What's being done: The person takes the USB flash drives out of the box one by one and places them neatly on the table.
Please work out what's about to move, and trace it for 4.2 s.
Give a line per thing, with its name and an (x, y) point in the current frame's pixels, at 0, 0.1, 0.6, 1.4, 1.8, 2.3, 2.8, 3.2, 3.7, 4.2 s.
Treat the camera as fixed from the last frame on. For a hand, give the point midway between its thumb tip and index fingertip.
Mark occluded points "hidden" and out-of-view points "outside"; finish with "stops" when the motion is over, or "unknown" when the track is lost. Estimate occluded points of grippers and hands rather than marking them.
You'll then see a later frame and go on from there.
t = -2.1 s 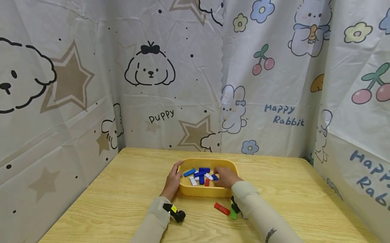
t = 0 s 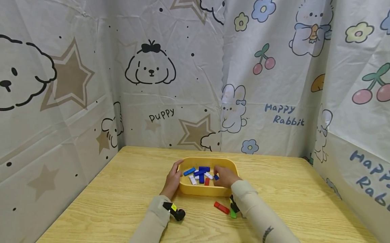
blue USB flash drive: (216, 178) (217, 177) (218, 174) (215, 184) (213, 195) (209, 203) (209, 207) stops
right hand: (210, 177) (209, 177) (209, 174) (207, 183) (206, 194) (204, 203) stops

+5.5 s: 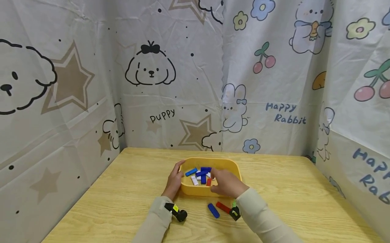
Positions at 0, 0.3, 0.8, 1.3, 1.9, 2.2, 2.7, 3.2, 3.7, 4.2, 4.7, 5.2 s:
red USB flash drive: (209, 182) (209, 182) (209, 182) (209, 180) (209, 178) (209, 178) (209, 177) (209, 176) (209, 175) (209, 172) (213, 169) (211, 172)
right hand: (207, 182) (206, 178) (202, 179) (202, 180) (203, 180) (203, 179) (203, 178) (203, 177) (203, 175) (202, 172) stops

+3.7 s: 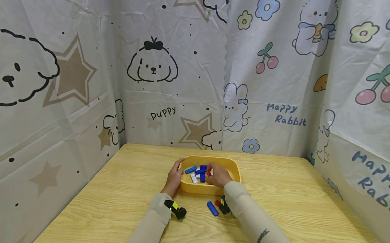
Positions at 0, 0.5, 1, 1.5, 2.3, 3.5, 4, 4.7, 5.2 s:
red USB flash drive: (209, 173) (209, 170) (214, 168) (213, 170) (203, 195) (201, 204) stops
right hand: (203, 174) (202, 171) (207, 169) (205, 171) (196, 195) (194, 205) (195, 206) (196, 206) (196, 202)

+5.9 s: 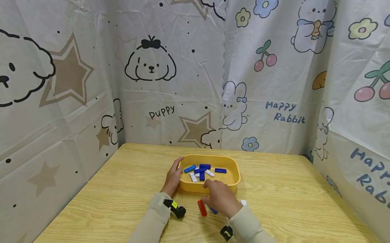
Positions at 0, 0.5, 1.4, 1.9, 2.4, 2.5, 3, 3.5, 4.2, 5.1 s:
right hand: (199, 191) (207, 183) (216, 174) (215, 173) (213, 173) (212, 173) (212, 173) (212, 174) (212, 175) (216, 172)

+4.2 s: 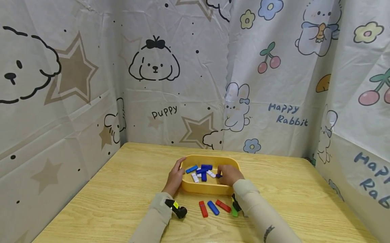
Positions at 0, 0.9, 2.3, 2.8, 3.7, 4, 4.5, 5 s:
dark blue USB flash drive: (219, 175) (224, 172) (255, 208) stops
right hand: (214, 176) (218, 173) (249, 207) (250, 208) (252, 205) (251, 200) (245, 193) (236, 183)

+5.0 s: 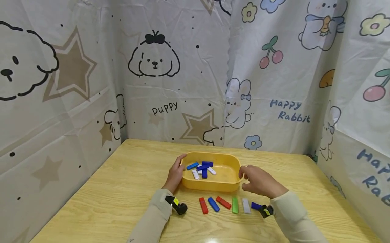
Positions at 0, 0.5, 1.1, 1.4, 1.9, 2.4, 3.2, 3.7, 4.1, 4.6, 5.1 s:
white USB flash drive: (212, 171) (212, 171) (212, 171) (212, 171) (211, 170) (211, 170) (212, 171) (215, 166) (222, 166) (240, 175) (260, 192)
right hand: (236, 180) (221, 173) (210, 171) (208, 170) (207, 171) (208, 171) (209, 173) (213, 170) (221, 169) (239, 177) (257, 193)

